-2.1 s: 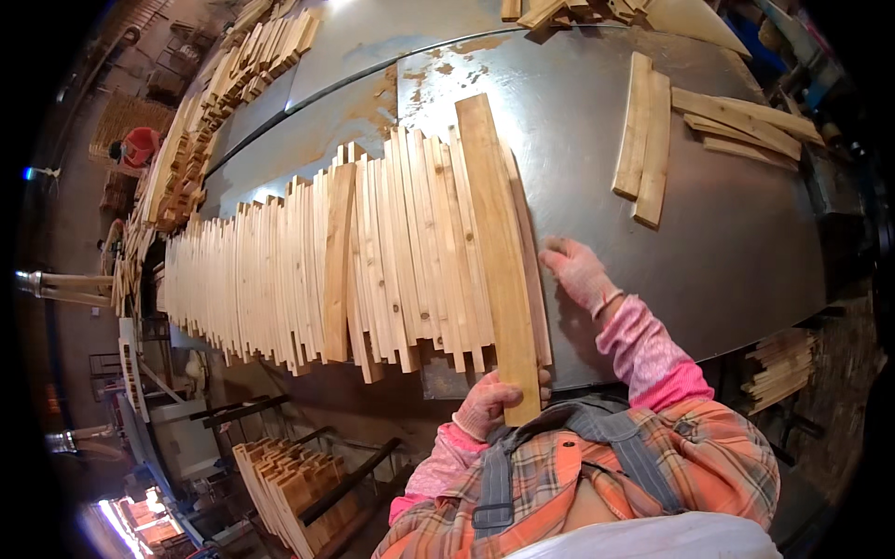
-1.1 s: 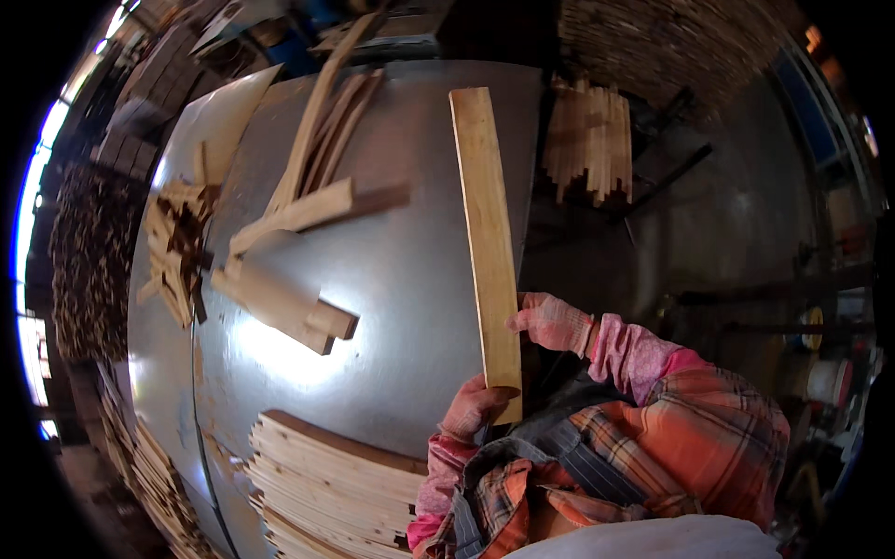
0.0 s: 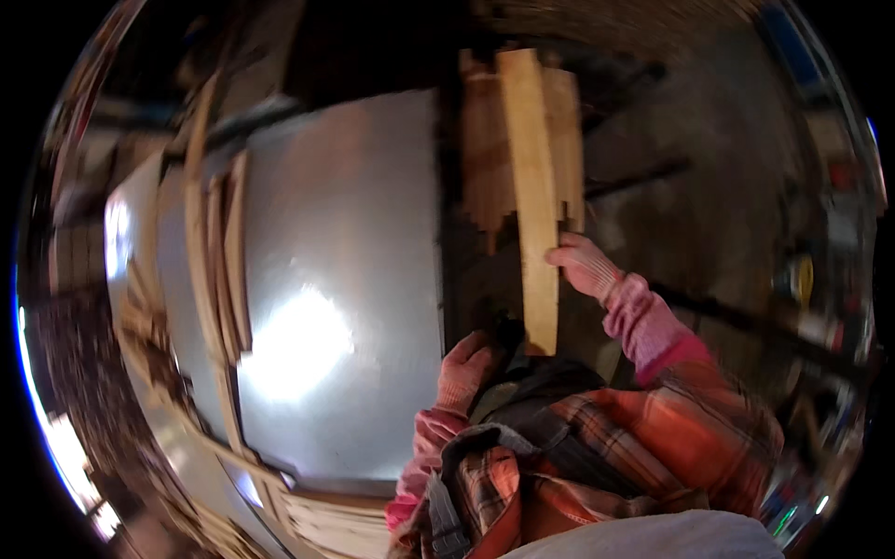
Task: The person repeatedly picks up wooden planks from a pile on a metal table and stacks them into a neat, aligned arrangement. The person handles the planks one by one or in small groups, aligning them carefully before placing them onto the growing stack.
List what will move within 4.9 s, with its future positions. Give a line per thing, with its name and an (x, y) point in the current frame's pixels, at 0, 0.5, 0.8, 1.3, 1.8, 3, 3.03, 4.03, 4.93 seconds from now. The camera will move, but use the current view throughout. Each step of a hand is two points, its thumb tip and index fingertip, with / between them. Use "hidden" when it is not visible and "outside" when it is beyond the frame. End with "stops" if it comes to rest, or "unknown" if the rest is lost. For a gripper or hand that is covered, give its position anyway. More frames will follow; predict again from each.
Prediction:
wide yellowish wooden plank: (534, 198) (299, 409) (198, 416) (292, 433) (278, 426) (242, 378) (242, 378) (242, 378) hidden
curved wooden plank: hidden (244, 337) (244, 337) (326, 407) (343, 437) (346, 496) (348, 497) (317, 520) (317, 520)
small bunch of wooden planks: hidden hidden hidden hidden hidden (291, 352) (300, 360) (305, 442) (343, 399)
left hand: (494, 353)/(488, 335) (336, 475)/(328, 471) (300, 479)/(300, 473) (255, 431)/(256, 450) (271, 454)/(272, 444) (326, 484)/(307, 488) (324, 485)/(305, 489) (348, 484)/(341, 468) (367, 443)/(373, 431)
right hand: (553, 255)/(542, 248) (385, 358)/(372, 355) (245, 347)/(244, 338) (313, 387)/(303, 380) (324, 402)/(323, 394) (262, 354)/(262, 336) (268, 362)/(269, 343) (309, 361)/(294, 335) (371, 430)/(368, 408)

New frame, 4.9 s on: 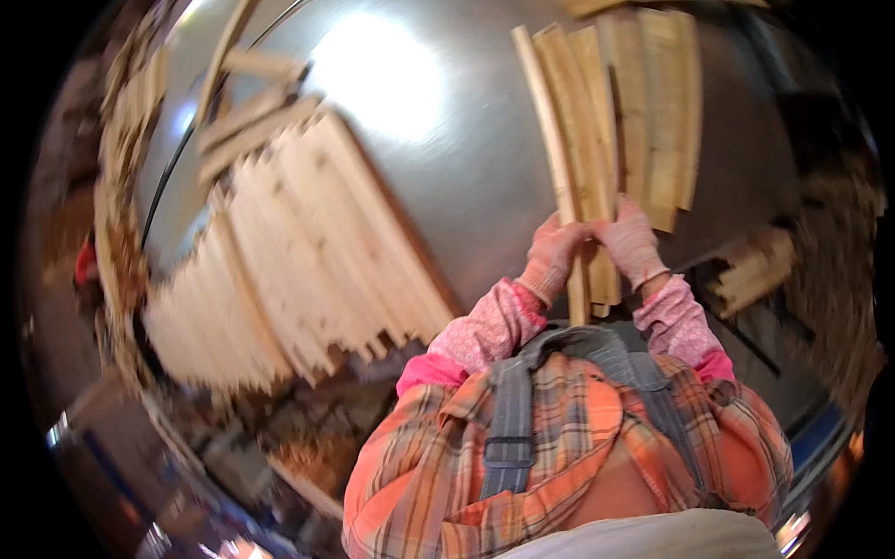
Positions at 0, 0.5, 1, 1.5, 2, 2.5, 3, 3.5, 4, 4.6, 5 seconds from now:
small bunch of wooden planks: (578, 168) (415, 210) stops
knotty wooden plank: (629, 112) (629, 112) (623, 123) (608, 144) (656, 120) (489, 171) (280, 308) (254, 325) (254, 325) (254, 325) (248, 316)
pale curved wooden plank: (661, 119) (661, 119) (661, 119) (661, 119) (680, 137) (415, 211) (420, 231) (408, 246) (408, 246) (433, 206) (446, 186)
dark-streaked wooden plank: hidden hidden hidden hidden hidden hidden hidden (387, 244) (390, 228) (317, 288) (263, 296)
left hand: (573, 223)/(580, 222) (441, 258)/(409, 242) (459, 264)/(428, 232) (452, 267)/(419, 233) (454, 235)/(430, 197) (511, 265)/(455, 221) (304, 339)/(301, 342) (414, 363)/(421, 351) (443, 340)/(450, 337) (377, 395)/(389, 381) (294, 353)/(278, 357)
right hand: (579, 220)/(588, 203) (450, 268)/(446, 229) (609, 233)/(654, 195) (580, 263)/(623, 228) (644, 214)/(673, 200) (520, 317)/(507, 297) (439, 307)/(432, 279) (427, 285)/(434, 253) (324, 130)/(328, 104) (236, 214)/(234, 189) (443, 169)/(452, 154)

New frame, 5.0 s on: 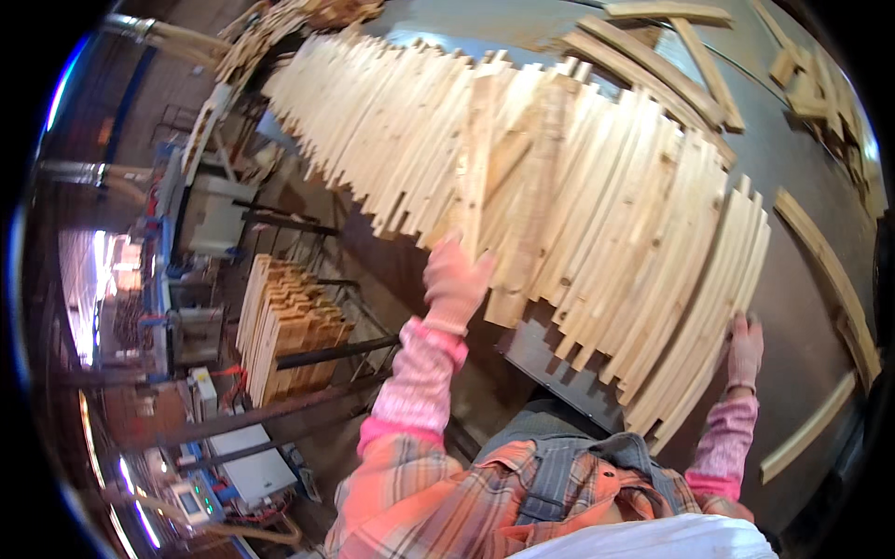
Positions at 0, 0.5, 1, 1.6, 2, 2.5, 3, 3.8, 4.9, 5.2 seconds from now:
pale wooden plank: (646, 92) (646, 92) (646, 92) (646, 92) (646, 92) (603, 64) (801, 247) (705, 413) (731, 344) (731, 344)
brownish wooden plank: (652, 67) (652, 67) (652, 67) (637, 49) (633, 43) (609, 54) (787, 229) (676, 358) (573, 234) (528, 171)
pale curved wooden plank: (727, 314) (704, 322) (706, 318) (706, 318) (706, 318) (706, 318) (706, 318) hidden hidden hidden
curved wooden plank: hidden (775, 179) (744, 179) (818, 265) stops
left hand: (488, 255)/(462, 235) (629, 197)/(608, 157) (643, 217)/(620, 177) (639, 223)/(617, 179) (642, 223)/(620, 179) (639, 222)/(619, 181) (641, 210)/(623, 169) (668, 355)/(707, 363) (577, 262)/(568, 247) (552, 214)/(528, 179)
right hand: (741, 306)/(745, 301) (739, 243)/(756, 227) (764, 216)/(770, 199) (667, 92)/(677, 70) (673, 83)/(674, 64) (652, 101)/(651, 66) (800, 296)/(781, 273) (656, 477)/(678, 438) (559, 351)/(572, 326) (740, 288)/(751, 268)

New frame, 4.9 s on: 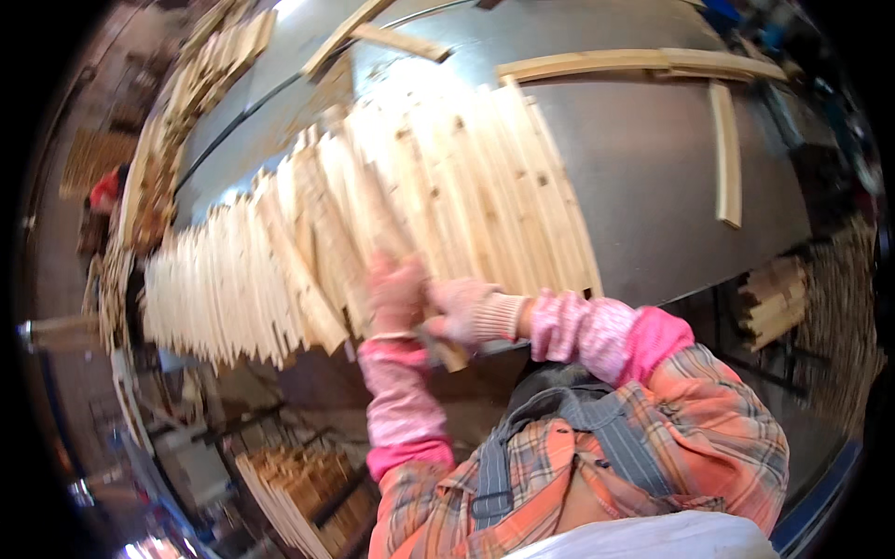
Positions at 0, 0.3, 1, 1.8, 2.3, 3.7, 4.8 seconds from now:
brownish wooden plank: (392, 245) (334, 231) (323, 247) stops
tan wooden plank: (401, 42) (401, 42) (401, 42) (400, 42) (484, 47) (577, 196) (535, 196)
long curved wooden plank: (347, 31) (347, 31) (347, 31) (347, 31) (347, 31) (347, 31) (498, 38)
curved wooden plank: (580, 63) (580, 63) (587, 142) (553, 149) (553, 149) (553, 149) hidden
left hand: (407, 258)/(393, 255) (360, 244)/(327, 238) (567, 203)/(529, 176) (562, 179)/(535, 159) (528, 167)/(508, 162) (603, 192)/(574, 169) (560, 177)/(526, 155)
right hand: (437, 324)/(436, 300) (536, 151)/(532, 131) (607, 176)/(598, 165) (422, 69)/(439, 55) (560, 82)/(554, 75) (636, 288)/(626, 295) (528, 79)/(533, 65)

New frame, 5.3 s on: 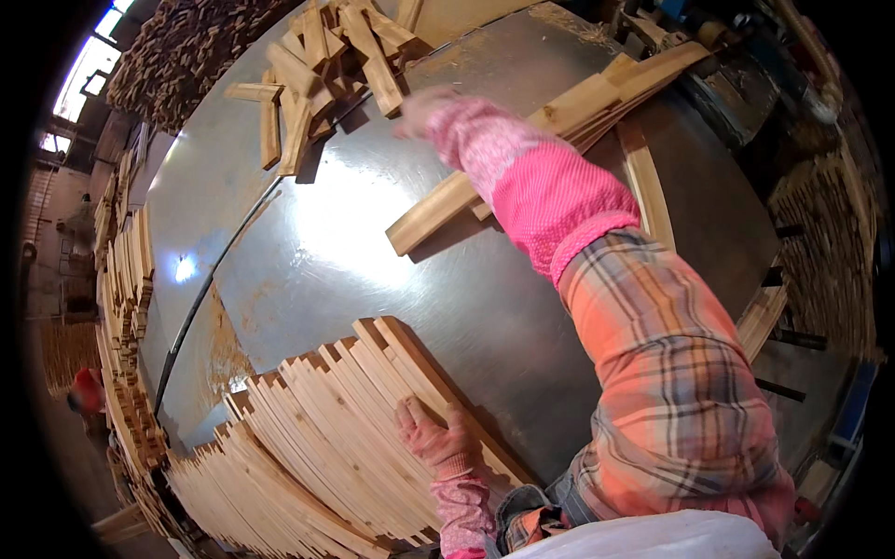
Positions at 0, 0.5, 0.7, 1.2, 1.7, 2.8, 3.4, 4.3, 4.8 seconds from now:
wide plank with a dark knot: (496, 165) (646, 294) (671, 389) (514, 484) (521, 484) (521, 484) (521, 484) hidden hidden
small bunch of wooden planks: hidden hidden hidden hidden (480, 241) (501, 221) (546, 379) (519, 471) (539, 461)
yellowish curved wooden plank: hidden (581, 196) (581, 196) (581, 196) (581, 196) (581, 196) (581, 196) (615, 275) (628, 292)
wide wooden plank: hidden hidden hidden hidden (572, 187) (611, 259) (644, 430) stops
left hand: (449, 411)/(410, 402) (440, 404)/(402, 394) (451, 404)/(414, 395) (512, 418)/(482, 400) (483, 305)/(422, 288) (518, 284)/(460, 263) (562, 393)/(555, 375) (566, 487)/(554, 474) (570, 487)/(562, 472)
right hand: (382, 141)/(407, 116) (554, 332)/(545, 308) (594, 349)/(603, 303) (514, 425)/(509, 407) (590, 265)/(598, 234) (598, 354)/(596, 340) (571, 407)/(564, 377) (586, 356)/(607, 304) (629, 367)/(651, 314)

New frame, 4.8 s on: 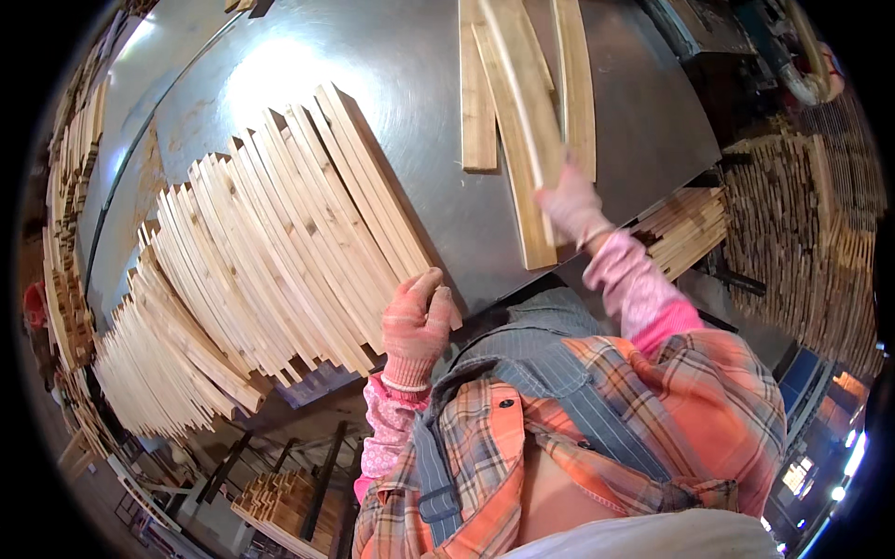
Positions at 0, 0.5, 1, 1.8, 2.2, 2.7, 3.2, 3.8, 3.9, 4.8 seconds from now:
yellowish curved wooden plank: (529, 91) (436, 152) (412, 155) (373, 161) hidden hidden hidden hidden hidden hidden
wide wooden plank: (517, 154) (462, 156) (428, 152) (389, 150) hidden hidden hidden hidden hidden hidden
long tan wooden plank: (477, 91) (477, 91) (477, 91) (436, 72) (415, 117) (405, 152) (391, 162) (381, 131) stops
pair of wooden planks: hidden (543, 38) (491, 39) (461, 4) (445, 37) (428, 92) (420, 170) (417, 157) stops
smooth curved wooden plank: hidden hidden hidden (581, 3) (581, 3) (581, 3) (581, 3) outside outside (492, 22)
left hand: (446, 293)/(439, 273) (447, 201)/(422, 164) (461, 178)/(441, 163) (450, 166)/(467, 137) (451, 214)/(449, 185) (449, 243)/(442, 214) (448, 188)/(405, 154) (449, 199)/(413, 162) (446, 203)/(410, 166) (450, 191)/(411, 158)
right hand: (533, 194)/(563, 148) (465, 242)/(479, 195) (508, 48)/(534, 47) (508, 81)/(524, 53) (448, 115)/(474, 94) (453, 150)/(451, 117) (501, 134)/(502, 117) (452, 4)/outside (432, 6)/outside (434, 60)/(432, 63)

